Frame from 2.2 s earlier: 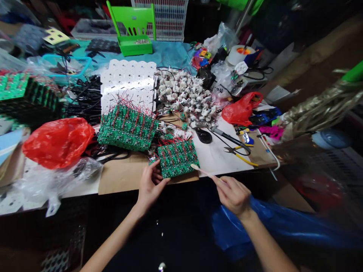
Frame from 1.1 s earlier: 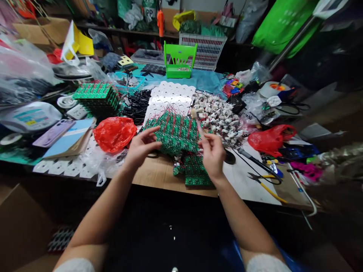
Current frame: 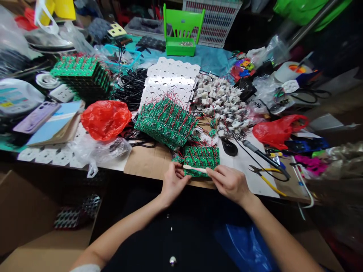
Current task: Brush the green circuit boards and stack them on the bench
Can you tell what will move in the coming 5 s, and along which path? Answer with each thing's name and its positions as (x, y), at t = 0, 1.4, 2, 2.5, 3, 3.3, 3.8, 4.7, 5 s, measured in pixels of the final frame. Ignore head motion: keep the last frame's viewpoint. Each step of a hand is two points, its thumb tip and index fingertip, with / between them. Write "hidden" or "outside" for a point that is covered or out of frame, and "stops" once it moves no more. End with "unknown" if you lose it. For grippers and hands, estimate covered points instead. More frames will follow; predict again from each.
pale pink toothbrush: (198, 169) (212, 164) (221, 176) (227, 169) (224, 152) (235, 149) (198, 120) (198, 166) (197, 155)
green circuit board with red wires: (201, 160) (202, 159) (203, 159) (202, 160) (203, 161) (208, 160) (174, 116) (176, 120) (176, 120)
left hand: (190, 175)/(181, 166) (190, 173)/(181, 164) (189, 173)/(182, 164) (189, 173)/(183, 162) (191, 174)/(183, 163) (197, 179)/(192, 164) (155, 123)/(149, 115) (190, 175)/(184, 164) (189, 172)/(182, 160)
right hand: (210, 173)/(205, 169) (224, 172)/(218, 168) (234, 185)/(230, 181) (238, 179)/(236, 174) (227, 157)/(225, 155) (238, 161)/(237, 159) (204, 129)/(203, 130) (210, 170)/(206, 168) (207, 159)/(205, 158)

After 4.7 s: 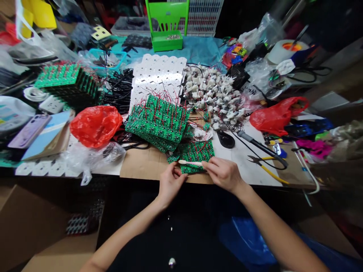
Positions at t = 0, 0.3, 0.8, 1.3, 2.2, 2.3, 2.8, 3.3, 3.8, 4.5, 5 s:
pale pink toothbrush: (193, 163) (192, 152) (194, 148) (201, 172) (205, 146) (208, 151) (210, 148) (221, 169) (220, 177) (240, 165) (196, 126)
green circuit board with red wires: (196, 156) (196, 157) (197, 155) (198, 154) (199, 154) (199, 154) (199, 155) (199, 153) (200, 154) (202, 169) (161, 124)
left hand: (186, 173)/(180, 162) (184, 171)/(177, 159) (189, 170)/(180, 158) (187, 168)/(179, 159) (187, 167)/(180, 158) (187, 167)/(179, 158) (188, 168)/(180, 159) (188, 168)/(180, 160) (188, 168)/(179, 159) (184, 180)/(181, 172) (134, 128)/(133, 121)
right hand: (205, 166)/(202, 165) (202, 155)/(200, 154) (204, 151)/(202, 151) (218, 175)/(213, 173) (217, 152)/(215, 151) (220, 157)/(217, 155) (222, 155)/(218, 154) (233, 176)/(229, 175) (232, 188)/(228, 185) (225, 172)/(222, 175) (193, 137)/(195, 136)

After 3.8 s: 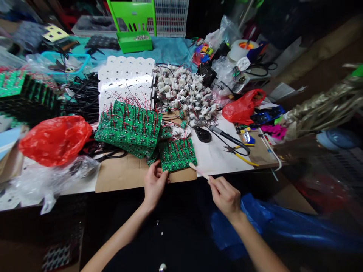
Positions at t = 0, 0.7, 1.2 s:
pale pink toothbrush: (201, 172) (214, 159) (171, 127)
green circuit board with red wires: (178, 154) (181, 167) (134, 130)
left hand: (169, 170)/(161, 162) (163, 183)/(160, 175) (101, 139)/(99, 131)
right hand: (212, 180)/(209, 179) (202, 167)/(201, 170) (167, 139)/(172, 137)

